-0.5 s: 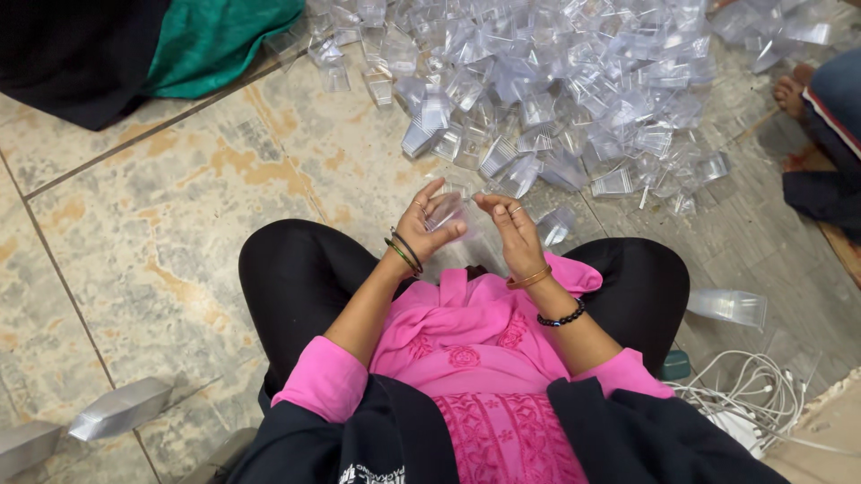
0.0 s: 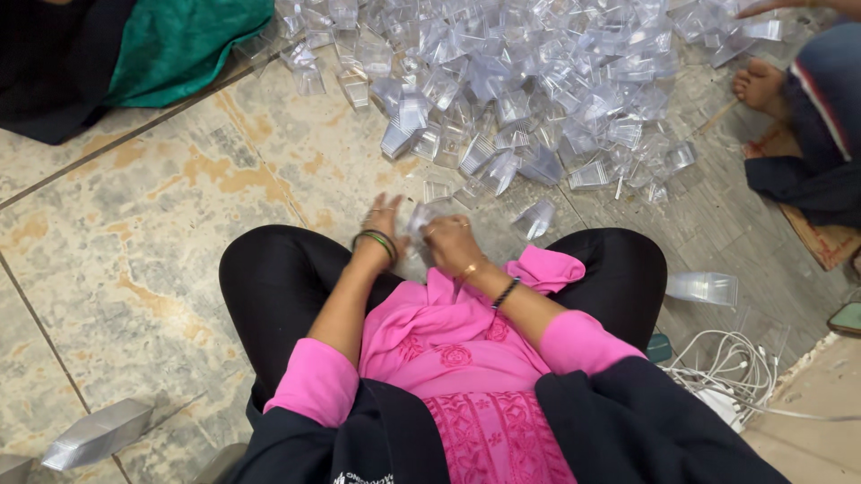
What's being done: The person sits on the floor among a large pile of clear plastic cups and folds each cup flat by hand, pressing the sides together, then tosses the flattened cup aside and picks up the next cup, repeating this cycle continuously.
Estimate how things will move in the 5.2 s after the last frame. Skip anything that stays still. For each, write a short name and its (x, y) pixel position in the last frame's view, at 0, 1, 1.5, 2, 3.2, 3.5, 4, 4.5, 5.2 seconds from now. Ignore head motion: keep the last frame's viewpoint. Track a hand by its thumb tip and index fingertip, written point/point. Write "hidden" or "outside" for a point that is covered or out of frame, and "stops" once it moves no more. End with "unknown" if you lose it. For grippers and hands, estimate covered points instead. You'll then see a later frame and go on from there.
small ribbed clear plastic cup: (429, 219) (412, 238) stops
small ribbed clear plastic cup: hidden (509, 131) (405, 192) (394, 192) (401, 189) (410, 194) (410, 212) (409, 221) (408, 234)
smooth clear plastic cup: hidden hidden hidden hidden hidden (438, 168) (429, 195) (435, 209) (401, 198)
left hand: (413, 237)/(404, 189) (405, 180)/(394, 179) (412, 189)/(410, 173) (398, 175)/(392, 169) (380, 161)/(403, 165) (395, 167)/(413, 170) (419, 193)/(422, 182) (424, 215)/(427, 224) (389, 188)/(406, 187)
right hand: (425, 240)/(422, 232) (508, 155)/(504, 123) (418, 181)/(407, 165) (473, 117)/(483, 88) (478, 120)/(480, 121) (451, 174)/(451, 174) (425, 212)/(421, 206) (450, 214)/(448, 208) (416, 242)/(412, 232)

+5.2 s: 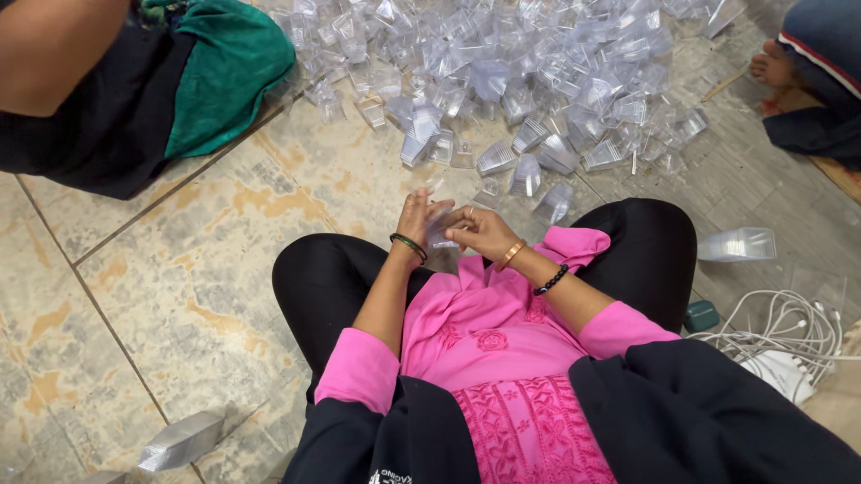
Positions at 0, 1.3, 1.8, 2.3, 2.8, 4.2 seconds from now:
smooth clear plastic cup: (430, 192) (418, 185) (392, 180) (555, 205) (737, 246) hidden
left hand: (419, 183)/(433, 182) (413, 186)/(428, 184) (377, 174)/(398, 178) (465, 241)/(472, 231) (430, 204)/(426, 201) (433, 197)/(462, 205)
right hand: (449, 230)/(444, 223) (453, 241)/(446, 227) (456, 245)/(448, 237) (537, 210)/(545, 187) (726, 228)/(770, 211) (463, 210)/(449, 195)

